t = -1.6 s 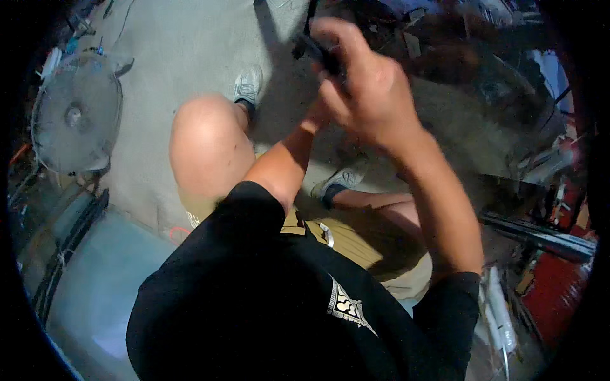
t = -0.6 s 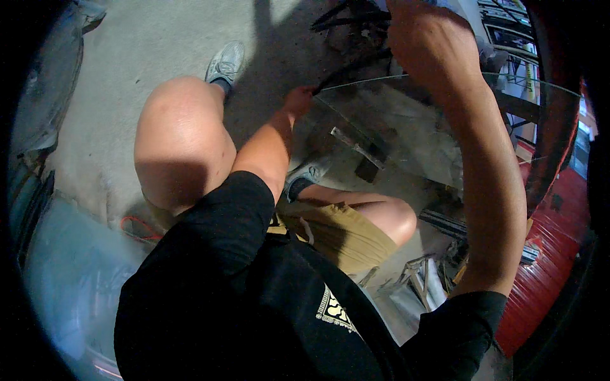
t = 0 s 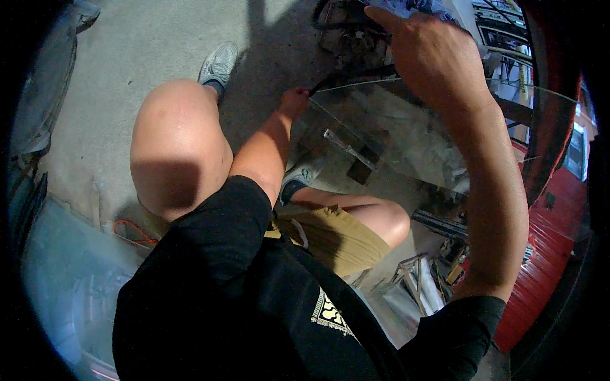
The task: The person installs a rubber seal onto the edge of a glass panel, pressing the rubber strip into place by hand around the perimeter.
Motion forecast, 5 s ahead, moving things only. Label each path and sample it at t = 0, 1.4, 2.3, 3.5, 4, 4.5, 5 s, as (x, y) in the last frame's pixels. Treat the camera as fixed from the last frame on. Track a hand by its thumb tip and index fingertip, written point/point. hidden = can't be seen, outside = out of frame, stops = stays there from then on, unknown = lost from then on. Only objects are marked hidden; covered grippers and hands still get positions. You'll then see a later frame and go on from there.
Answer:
left hand: (308, 92)/(309, 91) (313, 95)/(311, 90) (321, 101)/(320, 86) (328, 101)/(328, 81) (330, 102)/(328, 80) (335, 91)/(330, 82) (331, 94)/(328, 83)
right hand: (403, 42)/(378, 12) (410, 61)/(416, 59) (405, 47)/(408, 46) (409, 55)/(414, 55) (408, 59)/(414, 60) (409, 59)/(413, 59) (403, 54)/(407, 53)

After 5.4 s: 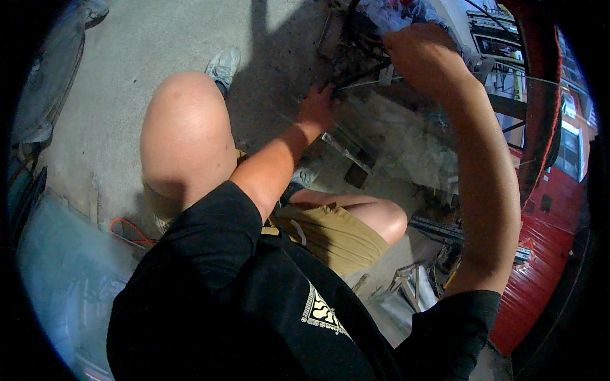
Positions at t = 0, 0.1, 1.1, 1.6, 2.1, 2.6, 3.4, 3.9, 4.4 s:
black rubber seal strip: (372, 70) (372, 73) (373, 80) (374, 71) (376, 71) (378, 80) (374, 74) (383, 75) (383, 74)
left hand: (337, 102)/(331, 83) (338, 100)/(331, 82) (347, 93)/(341, 84) (348, 102)/(341, 80) (351, 100)/(349, 78) (359, 107)/(350, 77) (358, 85)/(355, 80) (370, 100)/(367, 78) (365, 86)/(363, 76)
right hand: (397, 46)/(399, 45) (398, 52)/(400, 52) (396, 66)/(401, 61) (398, 51)/(401, 47) (403, 46)/(406, 44) (399, 63)/(406, 59) (396, 61)/(397, 56) (398, 59)/(405, 54) (391, 63)/(403, 59)

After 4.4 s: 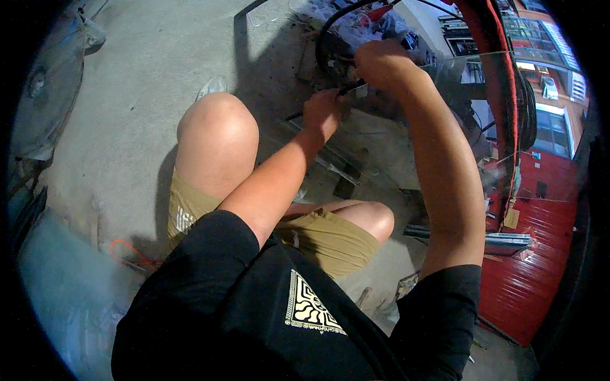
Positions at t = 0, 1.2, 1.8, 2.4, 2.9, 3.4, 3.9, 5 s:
black rubber seal strip: (355, 85) (323, 35) (322, 24) (318, 32) (312, 13) (315, 16) (321, 5) outside
left hand: (340, 99)/(338, 90) (342, 103)/(343, 92) (341, 97)/(342, 86) (342, 93)/(342, 86) (338, 81)/(338, 78) (329, 91)/(323, 82) (331, 80)/(327, 79) (348, 95)/(345, 90)
right hand: (359, 73)/(369, 69) (354, 85)/(355, 81) (349, 70)/(350, 66) (348, 79)/(348, 74) (333, 67)/(333, 59) (318, 66)/(320, 58) (323, 60)/(326, 53) (368, 48)/(375, 24)

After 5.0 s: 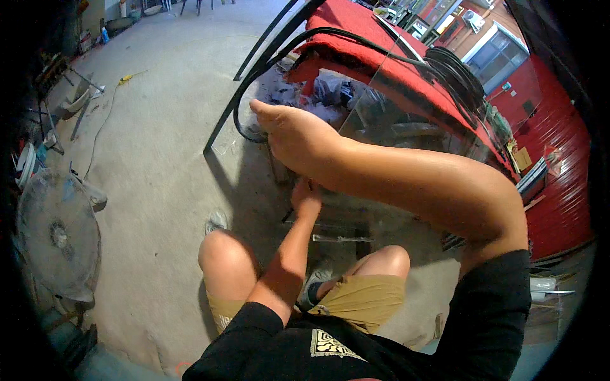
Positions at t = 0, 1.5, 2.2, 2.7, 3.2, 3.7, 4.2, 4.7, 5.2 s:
black rubber seal strip: (237, 107) (368, 71) (326, 107) (319, 111) (317, 109) (323, 119) (330, 139) stops
left hand: (315, 179)/(311, 176) (317, 178)/(310, 179) (324, 175)/(315, 167) (323, 174)/(314, 165) (317, 178)/(317, 168) (320, 183)/(313, 158) (329, 178)/(318, 160) (329, 161)/(322, 155) (326, 162)/(320, 152)
right hand: (290, 150)/(286, 127) outside (311, 46)/(321, 39) (311, 63)/(307, 32) (309, 70)/(303, 30) (300, 86)/(290, 61) (335, 121)/(333, 120) (334, 122)/(334, 120) (331, 126)/(330, 123)

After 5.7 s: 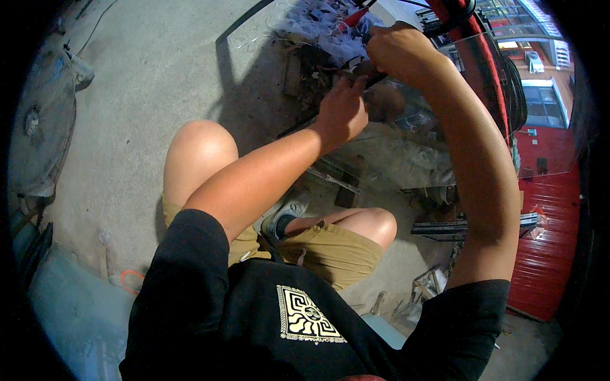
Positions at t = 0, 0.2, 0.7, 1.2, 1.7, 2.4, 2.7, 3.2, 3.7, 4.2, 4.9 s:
black rubber seal strip: (376, 78) (379, 75) (397, 64) (397, 60) (397, 64) (403, 64) (407, 65) (421, 44) (431, 53) (432, 56) (459, 15)
left hand: (359, 102)/(361, 79) (368, 109)/(372, 74) (373, 104)/(375, 66) (377, 103)/(378, 63) (388, 80)/(386, 68) (389, 84)/(394, 68) (389, 95)/(398, 56) (396, 92)/(405, 51) (405, 89)/(417, 51) (412, 93)/(421, 54) (412, 93)/(414, 50)
right hand: (382, 57)/(381, 55) (388, 60)/(387, 57) (418, 47)/(414, 44) (411, 42)/(406, 39) (413, 45)/(412, 45) (410, 45)/(413, 45) (411, 46)/(412, 44) (443, 37)/(441, 33) (449, 37)/(448, 34) (442, 40)/(438, 36) (494, 17)/outside

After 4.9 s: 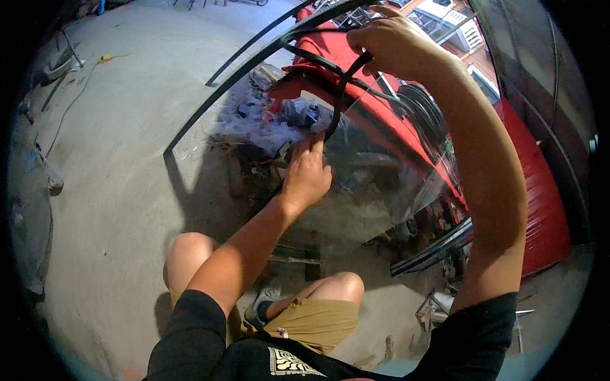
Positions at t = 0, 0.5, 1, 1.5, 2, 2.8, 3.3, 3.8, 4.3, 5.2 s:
black rubber seal strip: (343, 84) (341, 110) (349, 107) (349, 103) (354, 97) (353, 102) (353, 110) (358, 109) (361, 111) (357, 103)
left hand: (328, 166)/(319, 130) (332, 160)/(325, 122) (339, 159)/(330, 116) (339, 151)/(333, 117) (339, 133)/(334, 122) (335, 131)/(334, 119) (344, 133)/(342, 117) (344, 135)/(343, 121) (345, 138)/(345, 120) (344, 144)/(340, 109)
right hand: (371, 70)/(363, 50) (351, 98)/(350, 88) (358, 84)/(358, 83) (349, 88)/(357, 78) (363, 86)/(361, 80) (363, 87)/(362, 85) (363, 92)/(360, 91) (365, 94)/(362, 92) (369, 92)/(368, 92) (370, 85)/(370, 85)

